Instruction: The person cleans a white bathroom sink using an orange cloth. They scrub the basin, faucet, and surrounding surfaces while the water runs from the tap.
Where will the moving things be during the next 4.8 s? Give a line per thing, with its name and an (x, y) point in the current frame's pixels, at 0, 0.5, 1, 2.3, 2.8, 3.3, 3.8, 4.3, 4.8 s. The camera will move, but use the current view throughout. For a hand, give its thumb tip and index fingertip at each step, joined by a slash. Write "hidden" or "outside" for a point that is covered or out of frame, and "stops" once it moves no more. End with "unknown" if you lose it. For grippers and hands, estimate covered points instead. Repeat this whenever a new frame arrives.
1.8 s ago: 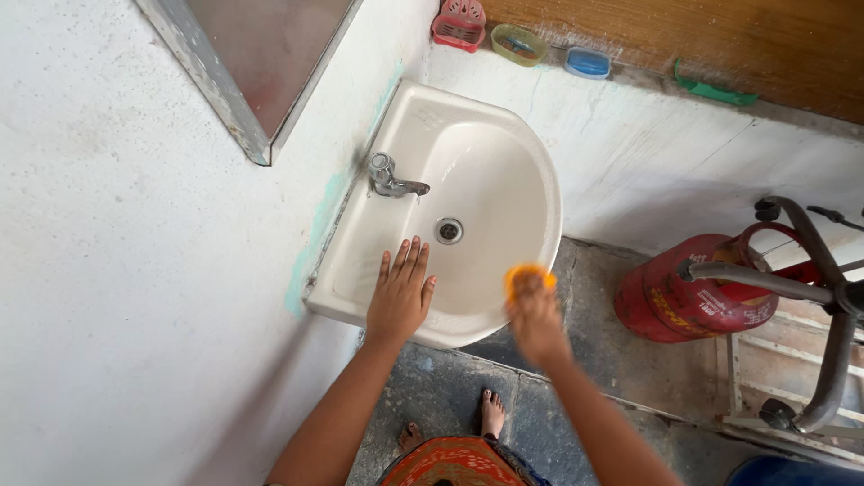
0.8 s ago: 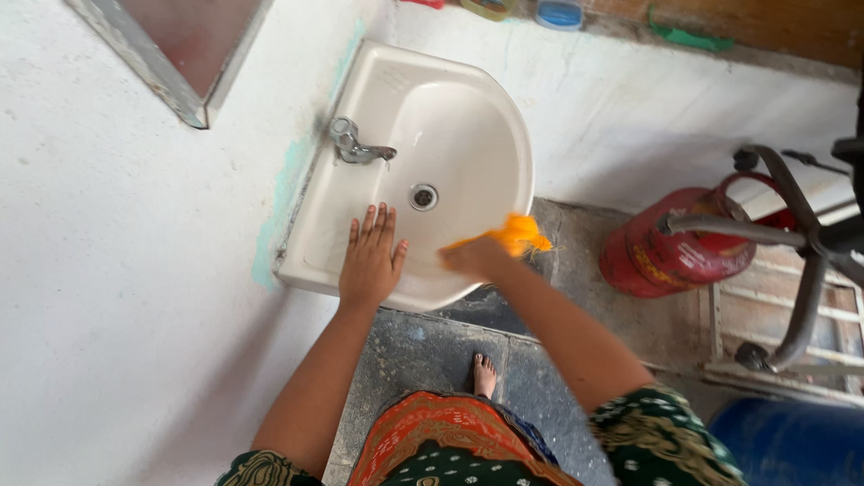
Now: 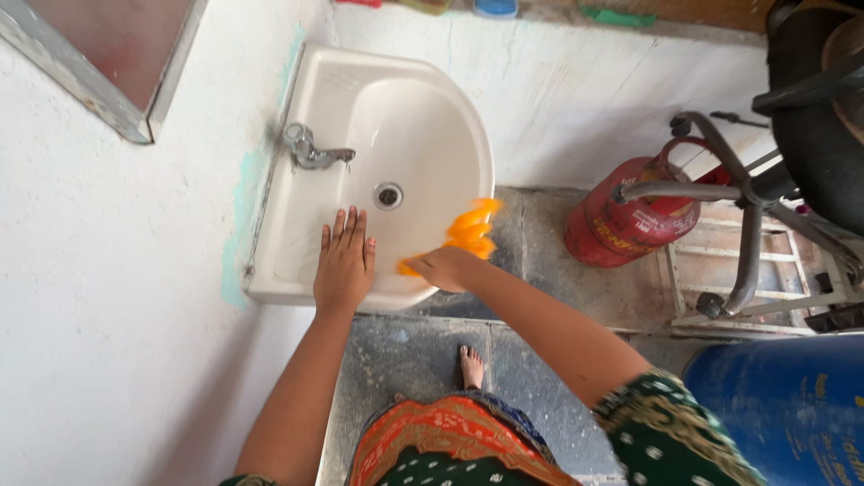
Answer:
orange cloth: (463, 238) (467, 269) (447, 274) (468, 243) (463, 240) (491, 205) (496, 159) (463, 93) (373, 91)
left hand: (370, 240)/(360, 211) (370, 240)/(361, 210) (371, 239)/(363, 210) (370, 237)/(362, 209) (371, 233)/(361, 205) (368, 231)/(351, 205) (348, 120)/(331, 91) (321, 109)/(318, 92) (316, 108)/(310, 77)
right hand: (416, 265)/(411, 266) (411, 284)/(407, 272) (408, 294)/(408, 268) (445, 262)/(451, 233) (449, 266)/(453, 234) (459, 222)/(460, 206) (475, 179)/(472, 156) (447, 111)/(442, 86) (352, 119)/(335, 105)

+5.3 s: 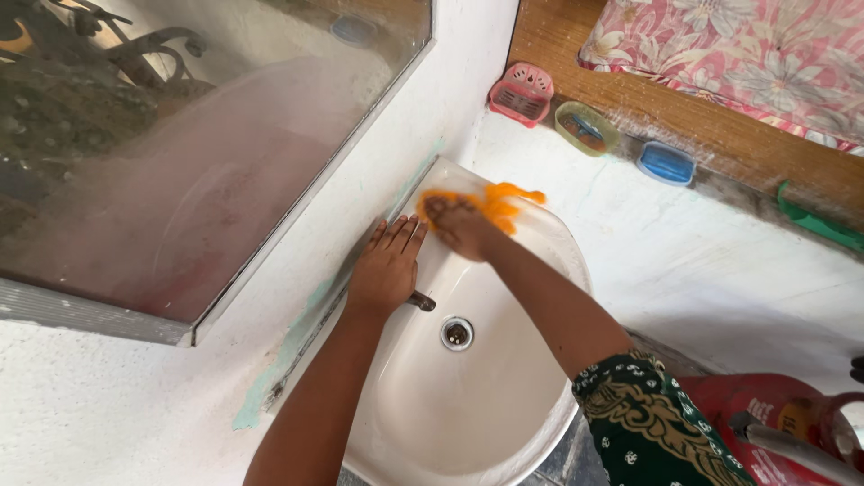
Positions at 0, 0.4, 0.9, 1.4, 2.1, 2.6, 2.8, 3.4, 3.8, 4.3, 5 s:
orange cloth: (479, 207) (493, 188) (472, 193) (567, 231) (471, 248) (538, 241) (514, 239) (507, 278) (525, 270) (519, 267) (532, 365)
right hand: (438, 233)/(428, 213) (454, 199)/(457, 169) (439, 219)/(433, 189) (530, 252)/(549, 215) (438, 286)/(430, 281) (493, 255)/(496, 222) (478, 262)/(477, 227) (478, 311)/(468, 285) (498, 299)/(481, 276) (492, 298)/(476, 274) (497, 390)/(493, 372)

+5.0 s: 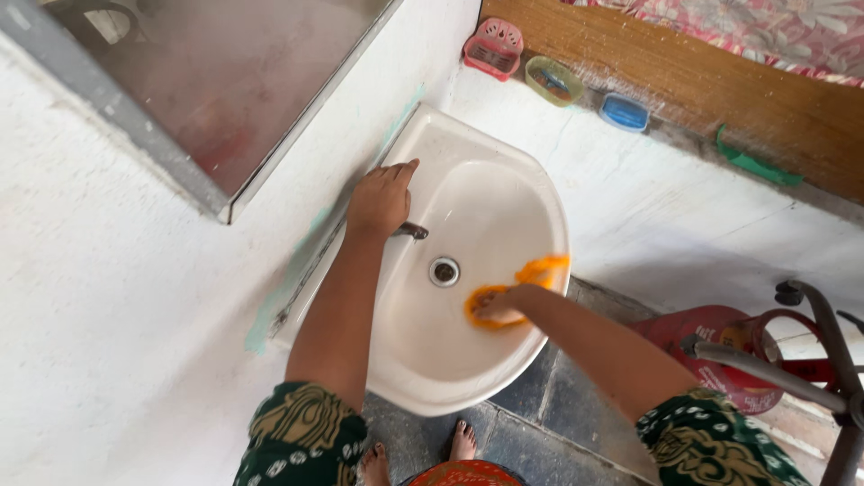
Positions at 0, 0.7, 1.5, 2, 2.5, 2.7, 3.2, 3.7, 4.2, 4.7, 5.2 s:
orange cloth: (510, 294) (409, 333) (362, 340) (370, 333) (488, 380) (486, 385) (488, 371) (549, 306) (530, 316) (552, 273) (554, 275)
left hand: (401, 187)/(413, 160) (356, 260)/(364, 228) (283, 349)/(303, 306) (267, 364)/(290, 321) (379, 346)/(381, 304) (403, 347)/(406, 306) (401, 346)/(407, 307) (399, 346)/(407, 310) (418, 351)/(413, 305) (424, 351)/(419, 306) (425, 352)/(420, 307)
right hand: (479, 316)/(474, 304) (384, 346)/(390, 315) (319, 375)/(306, 341) (318, 365)/(321, 338) (434, 400)/(449, 363) (431, 410)/(446, 368) (457, 396)/(475, 357) (515, 319)/(530, 293) (501, 333)/(515, 301) (527, 299)/(541, 266) (525, 300)/(540, 268)

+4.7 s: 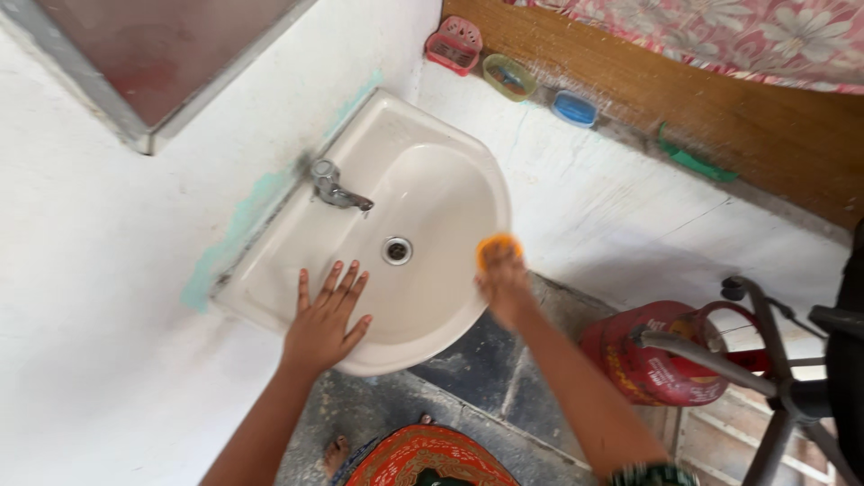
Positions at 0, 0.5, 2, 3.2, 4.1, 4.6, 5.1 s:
orange cloth: (499, 251) (499, 252) (503, 265) (415, 121) (401, 164) (429, 143) (432, 142)
left hand: (368, 317)/(363, 273) (369, 318)/(364, 273) (372, 180)/(373, 162) (354, 167)/(376, 129) (351, 167)/(368, 134) (359, 175)/(371, 136) (354, 169)/(371, 143)
right hand: (477, 277)/(490, 246) (472, 275)/(487, 246) (472, 283)/(496, 256) (385, 140)/(391, 114) (374, 204)/(360, 199) (395, 160)/(392, 136) (398, 154)/(395, 132)

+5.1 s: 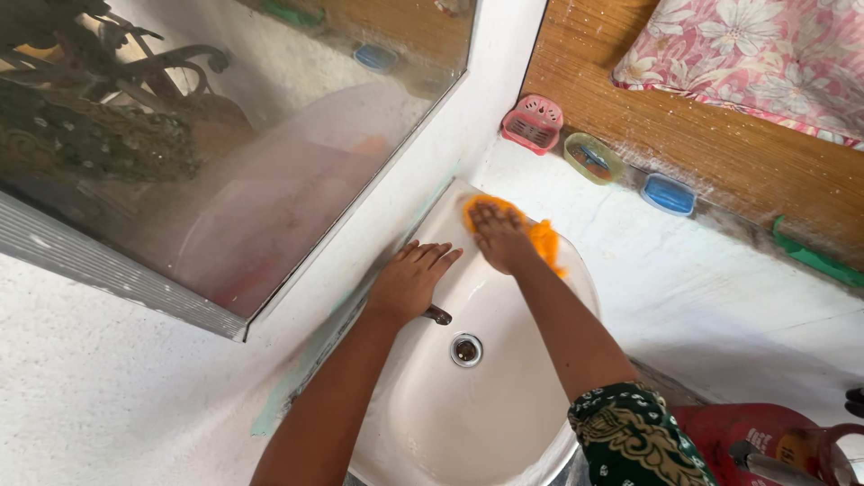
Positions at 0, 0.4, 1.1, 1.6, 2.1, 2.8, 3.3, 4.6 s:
orange cloth: (513, 227) (569, 261) (584, 283) (549, 260) (533, 249) (588, 345) (593, 325) (452, 479)
left hand: (437, 277)/(456, 248) (435, 270)/(457, 246) (431, 270)/(456, 249) (433, 274)/(458, 251) (435, 271)/(456, 250) (433, 271)/(456, 252) (430, 276)/(453, 256) (351, 427)/(357, 385)
right hand: (476, 239)/(473, 213) (544, 274)/(545, 246) (552, 298)/(556, 270) (509, 289)/(505, 259) (509, 288)/(497, 263) (551, 376)/(549, 354) (572, 349)/(572, 317) outside/(393, 453)

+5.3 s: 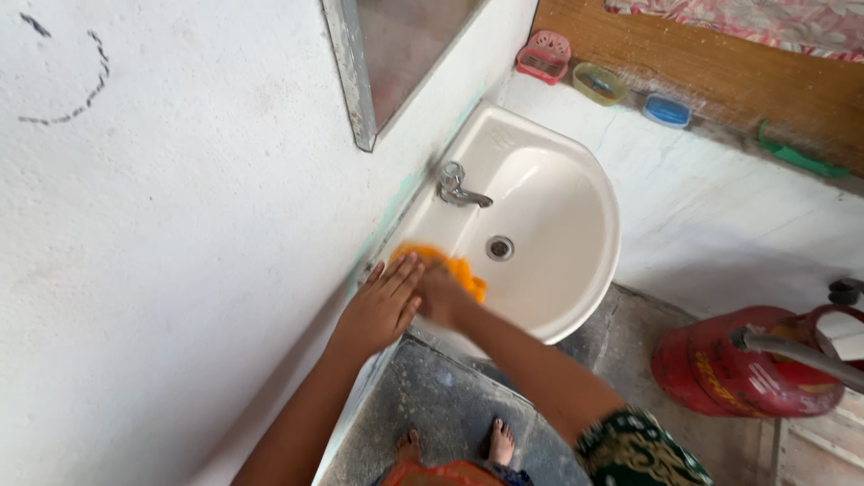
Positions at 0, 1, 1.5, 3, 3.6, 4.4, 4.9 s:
orange cloth: (441, 269) (591, 314) (549, 321) (611, 292) (623, 275) (610, 262) (600, 168)
left hand: (418, 298)/(420, 262) (488, 292)/(492, 257) (484, 285)/(492, 254) (491, 288)/(495, 255) (489, 286)/(487, 249) (498, 175)/(491, 143) (493, 161)/(489, 145)
right hand: (410, 300)/(405, 266) (553, 328)/(552, 312) (523, 334)/(526, 310) (578, 299)/(595, 281) (585, 274)/(597, 256) (586, 282)/(599, 259) (569, 180)/(579, 155)

